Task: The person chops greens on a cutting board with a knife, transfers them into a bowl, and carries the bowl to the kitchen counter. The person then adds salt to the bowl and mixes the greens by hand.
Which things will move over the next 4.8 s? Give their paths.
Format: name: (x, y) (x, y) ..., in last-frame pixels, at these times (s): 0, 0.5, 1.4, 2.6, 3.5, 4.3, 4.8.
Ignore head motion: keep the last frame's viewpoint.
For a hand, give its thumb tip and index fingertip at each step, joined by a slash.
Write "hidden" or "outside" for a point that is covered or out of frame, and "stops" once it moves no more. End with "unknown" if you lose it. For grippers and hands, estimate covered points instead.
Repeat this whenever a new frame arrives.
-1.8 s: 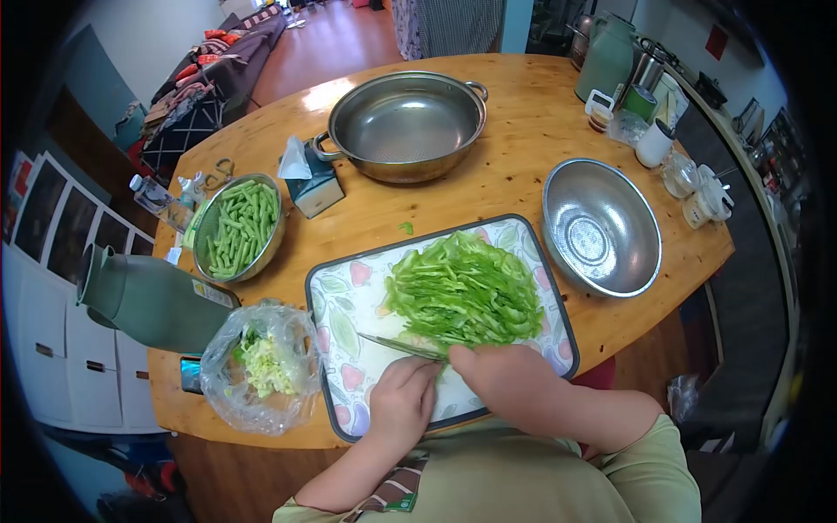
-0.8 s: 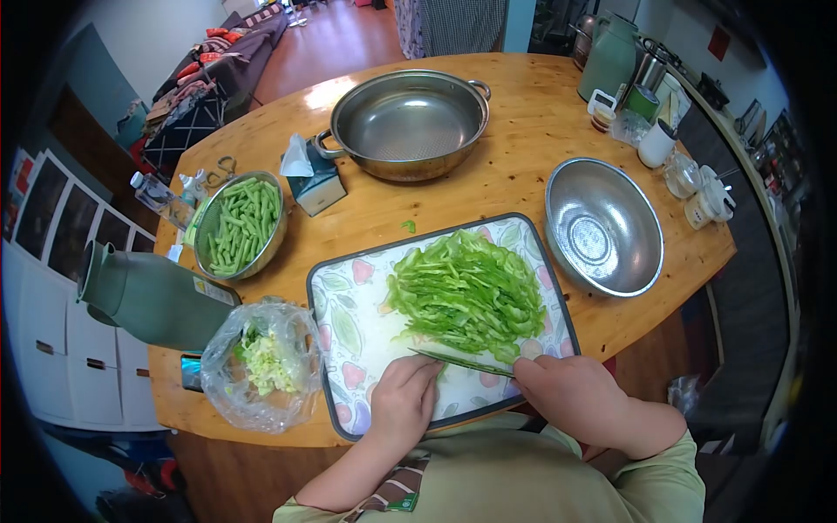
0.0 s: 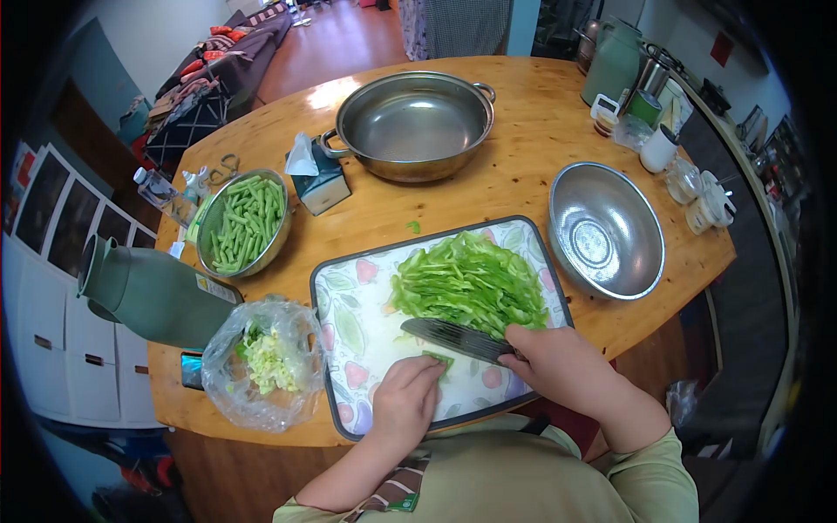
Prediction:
kitchen knife: (464, 341) (473, 364) (454, 343) (464, 349) (420, 353) (462, 366) (441, 362)
right hand: (512, 361)/(521, 353) (534, 390)/(526, 377) (508, 369)/(514, 358) (520, 370)/(519, 361) (481, 383)/(480, 373) (525, 390)/(516, 379) (508, 388)/(498, 377)

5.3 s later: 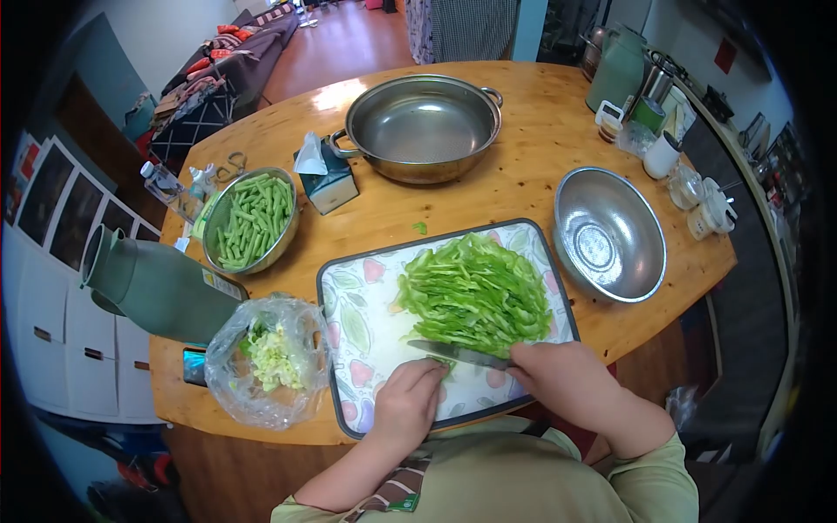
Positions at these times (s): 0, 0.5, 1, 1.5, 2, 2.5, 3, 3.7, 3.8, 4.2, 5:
kitchen knife: (468, 354) (473, 356) (480, 362) (472, 358) (435, 351) (464, 360) (439, 355) (466, 361) (475, 363) (429, 348) (483, 363)
right hand: (521, 376)/(526, 368) (527, 381)/(525, 373) (540, 383)/(528, 374) (534, 379)/(519, 370) (487, 374)/(495, 371) (524, 383)/(523, 374) (502, 380)/(494, 371) (525, 384)/(519, 374) (534, 384)/(524, 374) (486, 368)/(485, 359) (547, 383)/(539, 373)

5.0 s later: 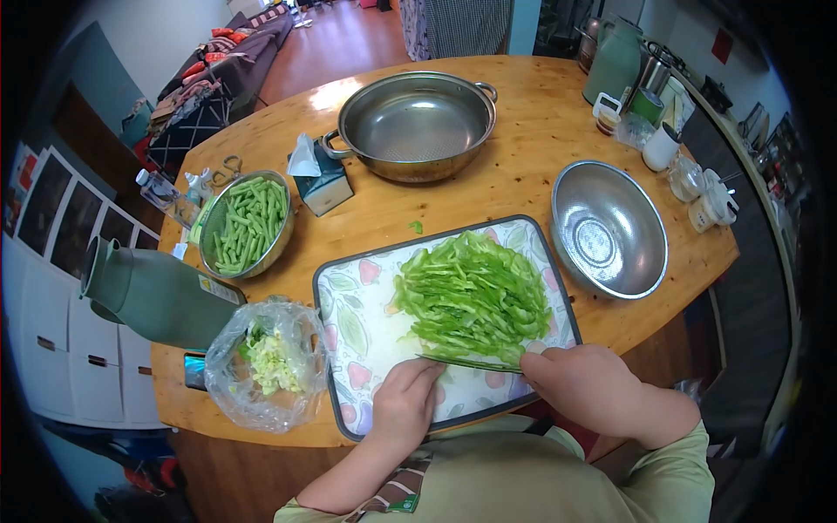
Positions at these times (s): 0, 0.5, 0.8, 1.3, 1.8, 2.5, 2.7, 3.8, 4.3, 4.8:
kitchen knife: (480, 365) (445, 345) (458, 359) (416, 355) (465, 348) (466, 361) (428, 357) (466, 363) (438, 355) (465, 365)
right hand: (545, 384)/(537, 374) (492, 365)/(506, 357) (517, 380)/(517, 371) (481, 378)/(478, 369) (520, 367)/(522, 358) (533, 378)/(520, 369) (491, 377)/(484, 368) (528, 380)/(519, 374) (500, 375)/(495, 365) (531, 382)/(522, 374)

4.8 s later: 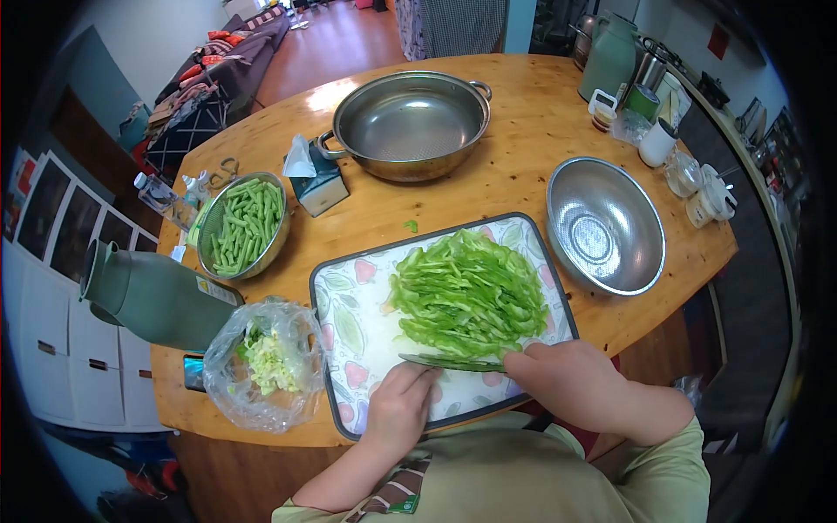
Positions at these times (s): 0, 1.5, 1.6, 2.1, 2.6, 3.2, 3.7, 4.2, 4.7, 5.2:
kitchen knife: (460, 363) (438, 359) (410, 357) (447, 343) (449, 360) (452, 344) (464, 362) (404, 359) (456, 352) (444, 363)
right hand: (527, 380)/(518, 372) (504, 377)/(495, 369) (479, 373)/(471, 367) (507, 363)/(511, 354) (518, 379)/(506, 369) (509, 364)/(514, 353) (536, 375)/(525, 363) (476, 373)/(468, 365) (518, 371)/(516, 366) (513, 382)/(501, 373)

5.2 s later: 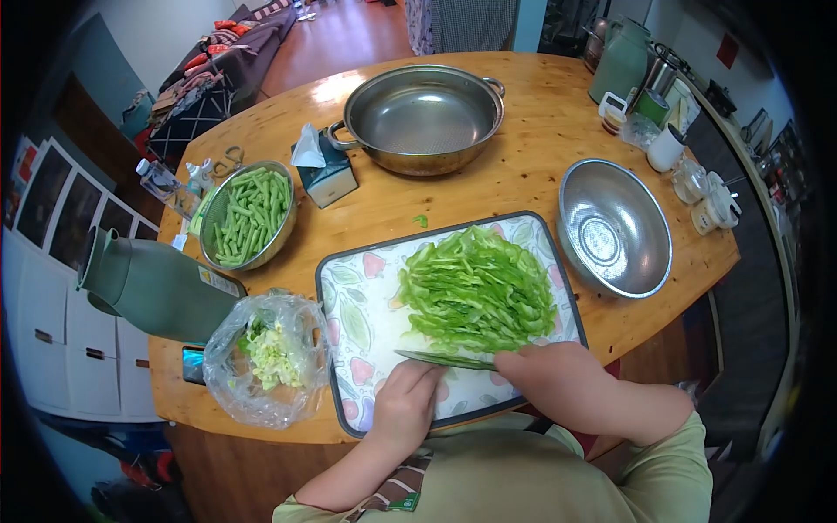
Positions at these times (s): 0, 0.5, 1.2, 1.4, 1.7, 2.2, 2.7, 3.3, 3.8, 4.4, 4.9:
kitchen knife: (455, 361) (468, 345) (457, 360) (427, 353) (473, 343) (475, 366) (433, 352) (479, 364) (471, 363) (471, 351) (481, 366)
right hand: (524, 382)/(512, 372) (522, 363)/(527, 355) (526, 380)/(514, 370) (497, 371)/(488, 361) (518, 361)/(532, 349) (538, 383)/(529, 374) (487, 374)/(495, 365) (540, 382)/(534, 372) (539, 378)/(527, 369) (522, 367)/(530, 355) (543, 384)/(537, 376)

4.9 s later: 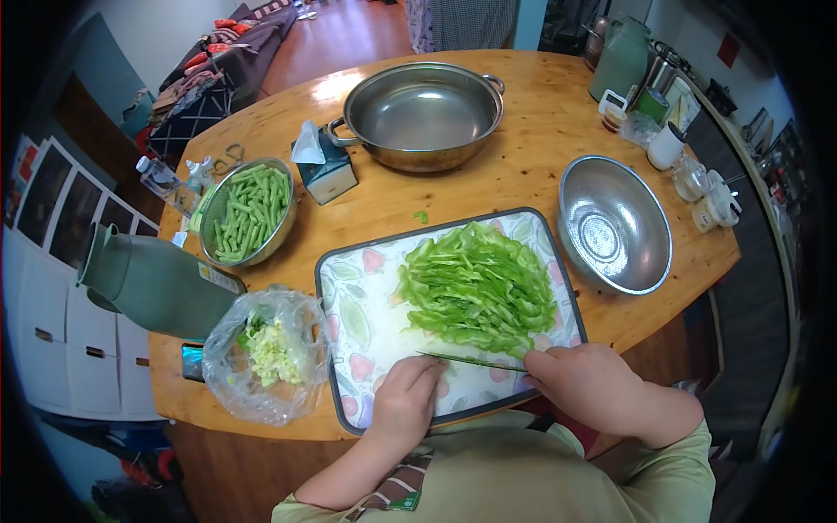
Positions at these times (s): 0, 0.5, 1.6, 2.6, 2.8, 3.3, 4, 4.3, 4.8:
kitchen knife: (481, 362) (422, 353) (424, 353) (475, 357) (454, 354) (466, 342) (480, 351) (469, 347) (459, 339)
right hand: (543, 380)/(537, 372) (493, 371)/(484, 362) (490, 374)/(488, 366) (542, 376)/(528, 367) (525, 372)/(514, 364) (516, 360)/(525, 346) (538, 371)/(540, 361) (535, 363)/(532, 354) (512, 355)/(520, 344)

